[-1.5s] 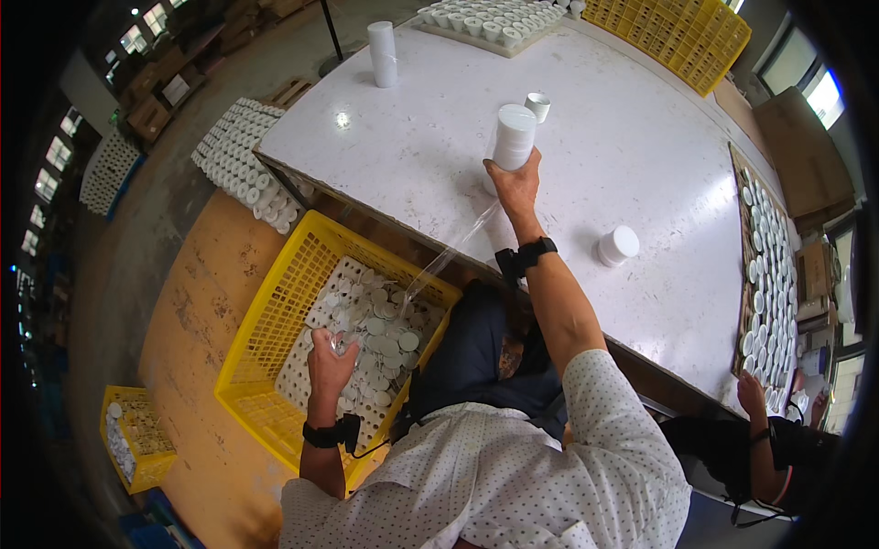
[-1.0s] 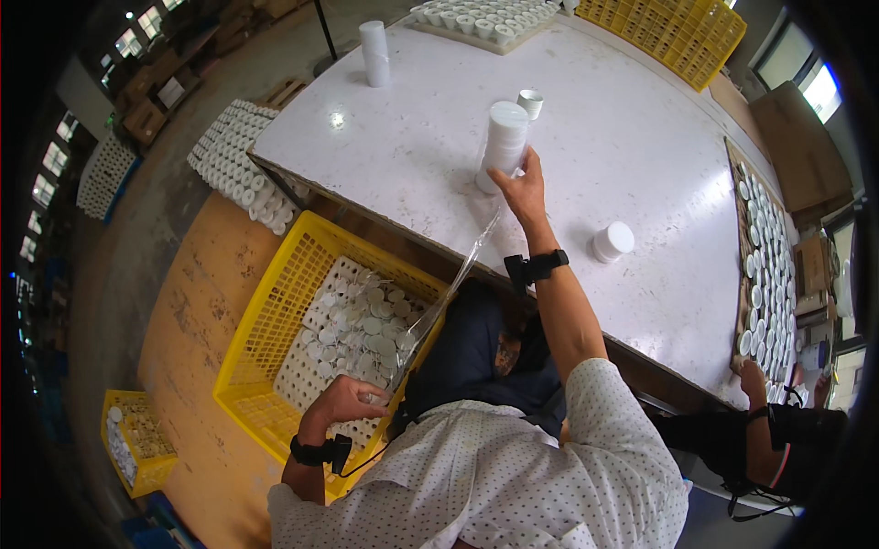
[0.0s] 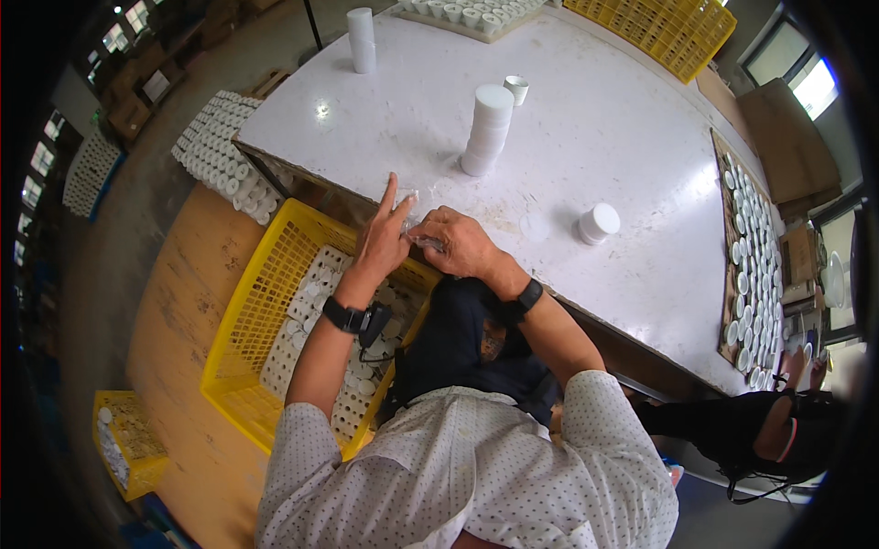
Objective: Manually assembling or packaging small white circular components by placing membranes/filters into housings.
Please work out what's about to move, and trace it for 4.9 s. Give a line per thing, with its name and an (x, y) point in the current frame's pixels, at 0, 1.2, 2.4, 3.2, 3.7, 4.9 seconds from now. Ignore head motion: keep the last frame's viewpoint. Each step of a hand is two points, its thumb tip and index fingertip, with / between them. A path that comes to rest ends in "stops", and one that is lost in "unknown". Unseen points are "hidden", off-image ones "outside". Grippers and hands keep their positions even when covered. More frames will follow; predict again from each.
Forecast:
clear plastic wrapper: (419, 226) (376, 228) (407, 319) (435, 316) (466, 310) (459, 306)
left hand: (402, 222)/(408, 187) (359, 244)/(362, 231) (385, 334)/(392, 321) (428, 305)/(445, 291) (461, 346)/(454, 307) (464, 318)/(461, 313)
right hand: (428, 249)/(415, 232) (471, 166)/(503, 144) (410, 316)/(410, 314) (431, 326)/(436, 305) (518, 282)/(503, 282) (484, 315)/(454, 319)

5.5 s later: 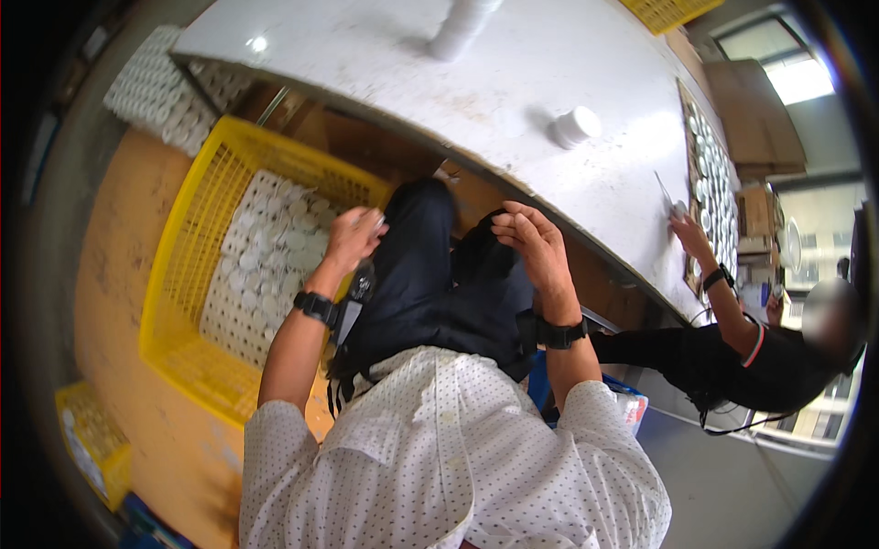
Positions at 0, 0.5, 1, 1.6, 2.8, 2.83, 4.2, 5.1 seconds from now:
clear plastic wrapper: (378, 220) (349, 190) hidden hidden hidden hidden hidden hidden
white round housing with wire: (679, 210) (679, 210) (679, 210) (676, 225) (630, 221) (618, 222) (469, 255) (504, 223)
thin white disc: hidden hidden hidden hidden hidden hidden (584, 128) (564, 194)
left hand: (377, 209)/(380, 220) (338, 179)/(342, 182) (391, 216)/(376, 218) (334, 218)/(336, 218) (430, 221)/(429, 219) (444, 234)/(443, 220) (469, 290)/(455, 237) (492, 253)/(483, 200)
right hand: (519, 217)/(505, 207) (612, 248)/(610, 241) (660, 236)/(669, 235) (667, 226)/(684, 237) (620, 240)/(652, 210) (607, 246)/(640, 210) (592, 130)/(592, 146) (577, 201)/(572, 189)

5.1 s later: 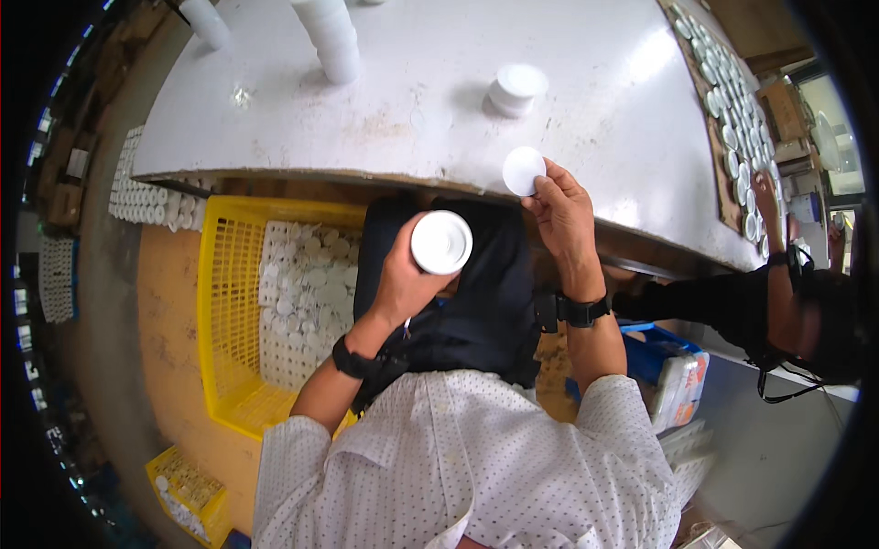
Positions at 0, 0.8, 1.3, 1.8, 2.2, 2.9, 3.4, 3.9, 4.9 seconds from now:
white round housing with wire: (441, 243) (448, 252) (449, 259) (294, 257) (293, 331) hidden hidden hidden hidden
thin white disc: (523, 172) (448, 250) (449, 257) (294, 256) (293, 329) hidden hidden hidden hidden
white round housing with wire: hidden (685, 124) (685, 124) (685, 124) (680, 131) (602, 174) (503, 239) (455, 253) (456, 234)
thin white disc: (522, 80) (522, 80) (522, 80) (522, 80) (522, 80) (522, 80) (522, 80) (522, 80) (494, 220)
left hand: (456, 267)/(429, 215) (447, 257)/(438, 225) (444, 262)/(442, 232) (297, 268)/(282, 249) (294, 329)/(289, 324) (379, 248)/(384, 241) (511, 265)/(505, 220) (470, 273)/(446, 224) (469, 263)/(449, 206)
right hand: (539, 175)/(533, 161) (454, 245)/(468, 237) (450, 255)/(473, 255) (645, 123)/(647, 105) (640, 130)/(642, 118) (576, 251)/(575, 237) (498, 329)/(495, 321) (556, 110)/(567, 123) (506, 218)/(499, 221)

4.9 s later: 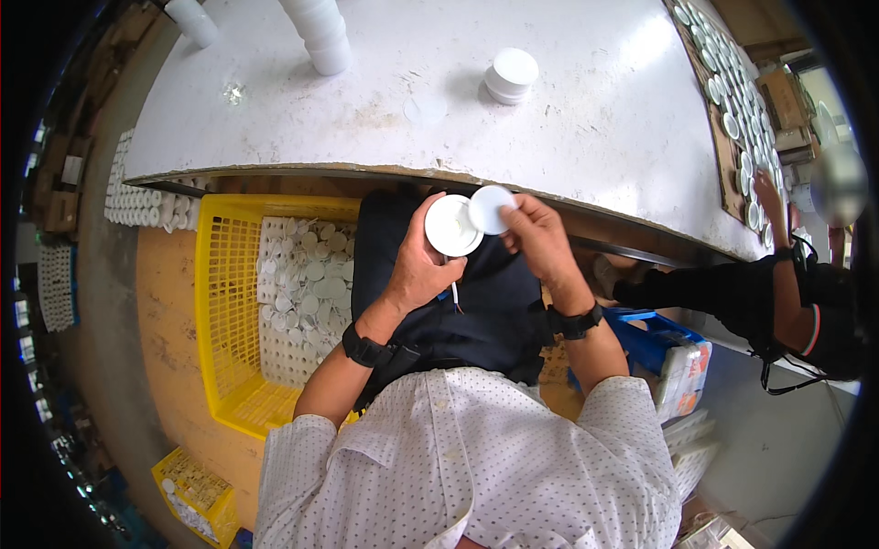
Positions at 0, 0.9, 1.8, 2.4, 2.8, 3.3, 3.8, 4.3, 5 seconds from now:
white round housing with wire: (452, 226) (456, 241) (277, 311) hidden hidden hidden hidden hidden hidden
thin white disc: (492, 210) (457, 239) (277, 311) hidden hidden hidden hidden hidden hidden
white round housing with wire: hidden (683, 99) (666, 90) (640, 144) (631, 172) (588, 217) (460, 220) (423, 249) (438, 218)
thin white disc: (515, 66) (515, 66) (515, 66) (515, 66) (515, 66) (515, 66) (515, 66) (515, 69) (514, 157)
left hand: (467, 255)/(444, 196) (452, 243)/(447, 213) (278, 313)/(270, 303) (293, 282)/(289, 273) (345, 244)/(349, 233) (524, 266)/(517, 206) (462, 253)/(439, 204) (434, 272)/(414, 230) (449, 251)/(426, 193)
right hand: (504, 207)/(497, 211) (461, 239)/(481, 239) (622, 120)/(621, 112) (604, 184)/(612, 184) (612, 209)/(619, 211) (558, 253)/(555, 246) (547, 182)/(550, 182) (523, 71)/(532, 90) (525, 172)/(508, 159)

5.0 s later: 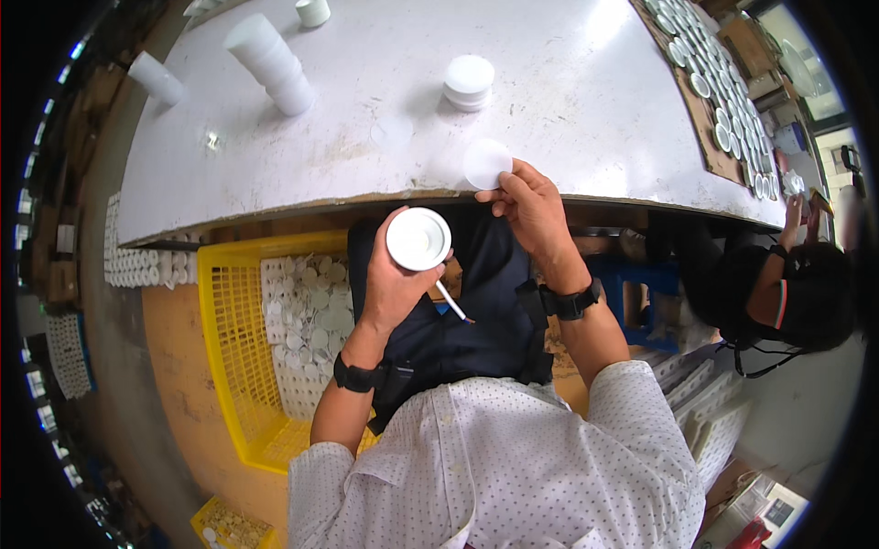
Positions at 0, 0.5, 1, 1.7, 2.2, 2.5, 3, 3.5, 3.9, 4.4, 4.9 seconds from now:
white round housing with wire: (418, 239) (433, 243) (435, 248) (271, 299) hidden hidden hidden hidden hidden hidden hidden
thin white disc: (488, 163) (432, 240) (435, 246) (271, 298) hidden hidden hidden hidden hidden hidden hidden
white round housing with wire: hidden hidden hidden hidden hidden (731, 135) (731, 135) (731, 135) (731, 135) (687, 142) (677, 142)
left hand: (441, 266)/(409, 213) (440, 246)/(426, 215) (434, 252)/(427, 218) (275, 302)/(257, 291) (305, 333)/(307, 334) (316, 262)/(328, 261) (368, 262)/(374, 264) stops
right hand: (503, 175)/(484, 165) (463, 268)/(442, 242) (456, 269)/(444, 244) (508, 123)/(515, 114) (524, 118)/(525, 115) (564, 140)/(562, 136) (558, 148)/(556, 142) (560, 149)/(559, 143) (572, 150)/(570, 143) (682, 173)/(686, 164) (673, 168)/(680, 165)

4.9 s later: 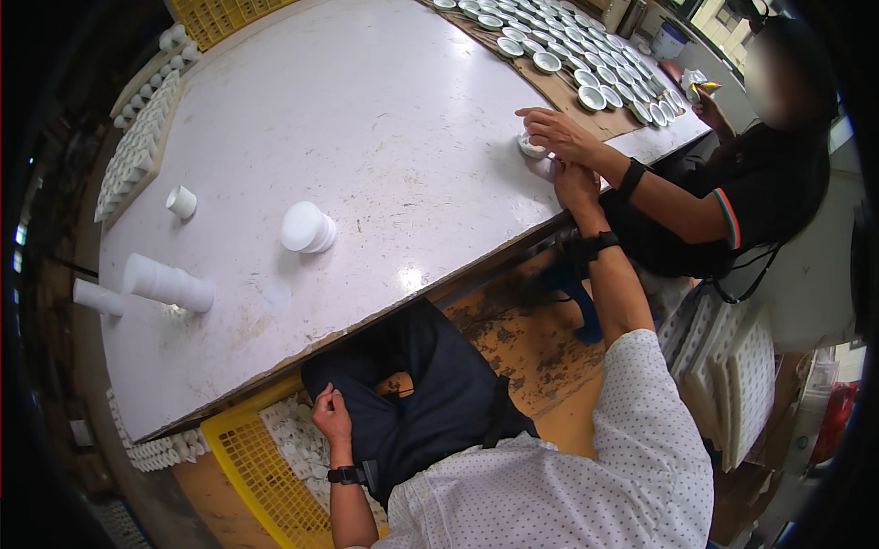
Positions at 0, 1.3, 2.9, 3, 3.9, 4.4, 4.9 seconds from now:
white round housing with wire: (533, 145) (545, 150) (376, 318) (370, 327) (332, 415) stops
left hand: (334, 392)/(338, 396) (336, 392)/(338, 396) (423, 346)/(397, 319) (424, 341)/(398, 316) (425, 367)/(376, 336) stops
right hand: (555, 162)/(561, 154) (571, 184)/(580, 181) (450, 332)/(445, 334) (447, 338)/(442, 340) (408, 347)/(401, 330) (406, 349)/(403, 334) (406, 348)/(405, 337)

